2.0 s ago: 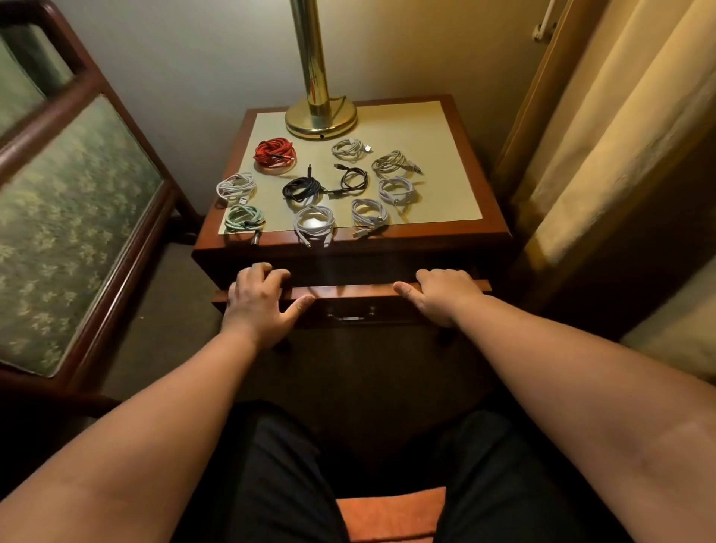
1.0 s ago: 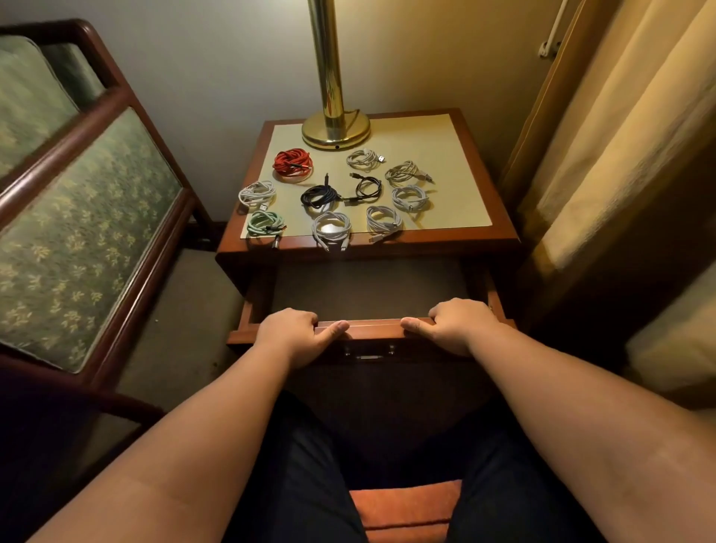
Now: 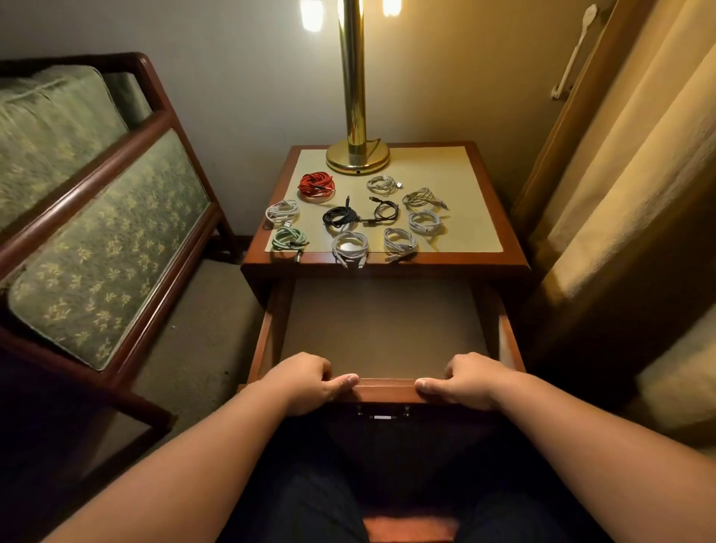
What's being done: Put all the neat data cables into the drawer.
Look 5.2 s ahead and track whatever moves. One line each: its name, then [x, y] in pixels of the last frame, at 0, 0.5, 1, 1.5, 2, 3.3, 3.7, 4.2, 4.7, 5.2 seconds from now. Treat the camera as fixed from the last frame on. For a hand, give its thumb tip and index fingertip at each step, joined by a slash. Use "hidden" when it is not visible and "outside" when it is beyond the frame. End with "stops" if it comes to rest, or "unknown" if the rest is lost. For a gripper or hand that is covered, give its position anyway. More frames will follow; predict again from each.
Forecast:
coiled green cable: [289, 240] [289, 240] [292, 248] [305, 337] [311, 359] [307, 374] stops
coiled white cable: [350, 246] [350, 246] [340, 251] [344, 337] [355, 361] [352, 371] stops
thin coiled white cable: [282, 213] [282, 213] [282, 213] [282, 213] [282, 213] [286, 211] [283, 221] [308, 311] [310, 321] [313, 330]
thick coiled black cable: [340, 217] [340, 217] [340, 217] [340, 217] [340, 217] [331, 218] [330, 223] [331, 308] [348, 325] [353, 321]
left hand: [358, 376]/[332, 386] [293, 267]/[287, 218] [290, 262]/[291, 253] [302, 354]/[294, 345] [317, 366]/[316, 337] [295, 222]/[286, 211] [286, 233]/[281, 226] [307, 326]/[303, 323] [303, 341]/[307, 340] [392, 250]/[394, 232]
right hand: [413, 380]/[448, 396] [344, 260]/[340, 232] [348, 259]/[339, 256] [355, 342]/[337, 338] [365, 353]/[351, 344] [334, 223]/[337, 225] [337, 223]/[329, 221] [343, 314]/[335, 312] [361, 336]/[352, 335] [429, 231]/[422, 214]

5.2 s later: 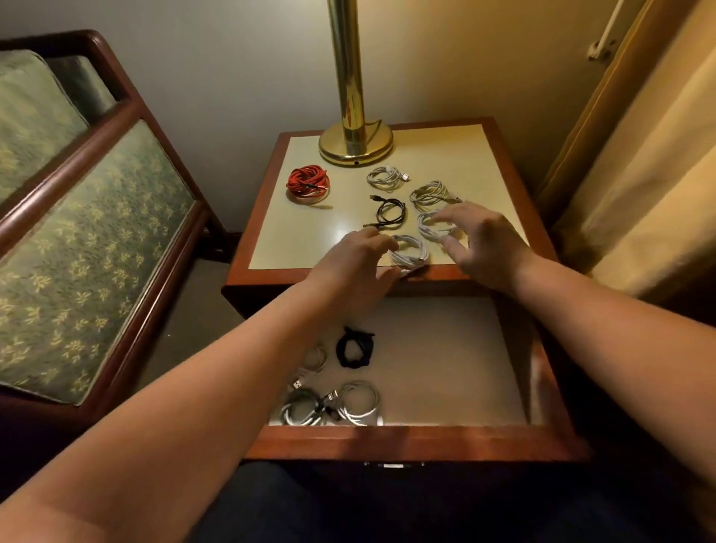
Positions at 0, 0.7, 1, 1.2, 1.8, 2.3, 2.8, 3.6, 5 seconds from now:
coiled light gray cable: [409, 252] [409, 267] [403, 366] [401, 390] [406, 403] [397, 401] stops
coiled bluish white cable: [435, 226] [451, 242] [449, 370] [438, 394] [447, 400] stops
thin coiled black cable: [389, 213] [389, 213] [389, 213] [389, 213] [389, 213] [389, 213] [393, 217] [395, 320] [397, 363]
coiled beige cable: [431, 195] [431, 195] [431, 195] [431, 195] [431, 195] [431, 195] [419, 199] [425, 314] [446, 358]
left hand: [399, 269]/[400, 244] [409, 282]/[409, 276] [406, 378]/[405, 370] [405, 398]/[406, 393] [402, 402]/[415, 393] [383, 238]/[381, 233] [390, 230]/[393, 218] [388, 337]/[389, 334] [310, 198]/[309, 164]
right hand: [444, 241]/[434, 219] [463, 255]/[455, 239] [453, 379]/[444, 368] [441, 401]/[430, 395] [481, 400]/[442, 383] [431, 237]/[423, 222] [434, 202]/[424, 205] [438, 332]/[421, 327] [376, 186]/[367, 173]

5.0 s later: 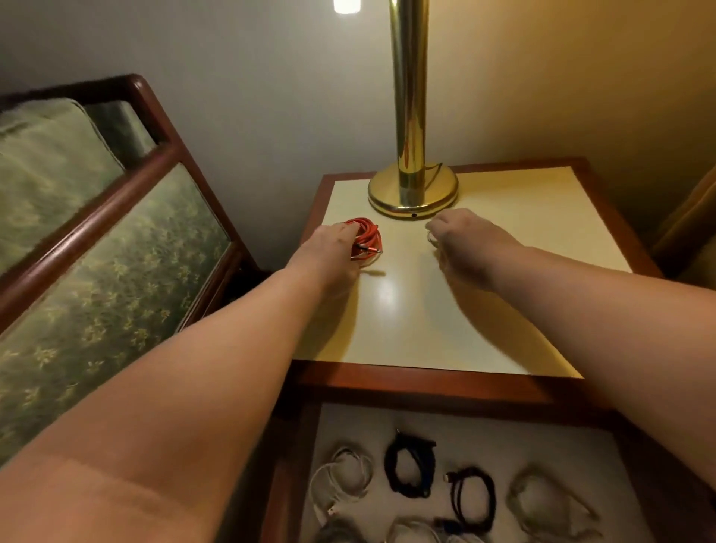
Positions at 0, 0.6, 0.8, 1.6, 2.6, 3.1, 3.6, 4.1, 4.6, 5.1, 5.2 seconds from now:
wooden nightstand drawer: [464, 504] [464, 504] [464, 504] [464, 504] [464, 504] [464, 504] [464, 504] [464, 504] [464, 504] outside outside
small coiled white cable: [436, 233] [450, 242] [465, 261] [477, 449] [491, 460] stops
coiled red cable: [361, 238] [363, 248] [382, 267] [417, 394] [546, 464] [567, 464] [588, 462] stops
left hand: [358, 262]/[359, 220] [365, 272]/[364, 241] [365, 294]/[378, 257] [391, 436]/[419, 382] [494, 436]/[489, 369] [456, 356]/[432, 300] [455, 356]/[431, 300] [455, 356]/[431, 301] outside/[424, 504] outside outside
right hand: [443, 250]/[431, 233] [457, 256]/[451, 249] [486, 281]/[467, 270] [516, 486]/[490, 468] [559, 454]/[560, 455] [589, 463]/[608, 477] [561, 514]/[570, 486] [551, 528]/[589, 534] outside outside outside

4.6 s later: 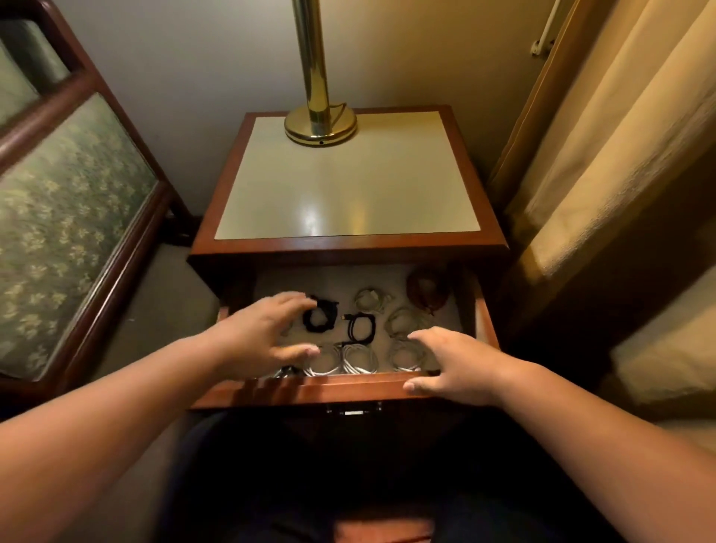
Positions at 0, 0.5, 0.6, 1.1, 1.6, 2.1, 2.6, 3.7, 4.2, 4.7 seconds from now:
wooden nightstand drawer: [354, 383] [354, 378] [351, 369] [351, 323] [352, 309] [352, 311] [351, 305] [351, 296] [349, 287] [350, 282]
left hand: [319, 353]/[319, 300] [271, 411]/[278, 386] [272, 399]/[279, 375] [283, 341]/[288, 322] [291, 321]/[293, 279] [292, 322]/[281, 230] [292, 310]/[286, 232] [293, 295]/[282, 224] [289, 285]/[280, 227] [292, 275]/[281, 227]
right hand: [401, 385]/[405, 329] [415, 405]/[415, 384] [413, 395]/[412, 375] [407, 338]/[406, 321] [402, 317]/[405, 288] [404, 312]/[412, 228] [411, 305]/[408, 234] [402, 291]/[413, 224] [401, 278]/[415, 223] [413, 269]/[414, 222]

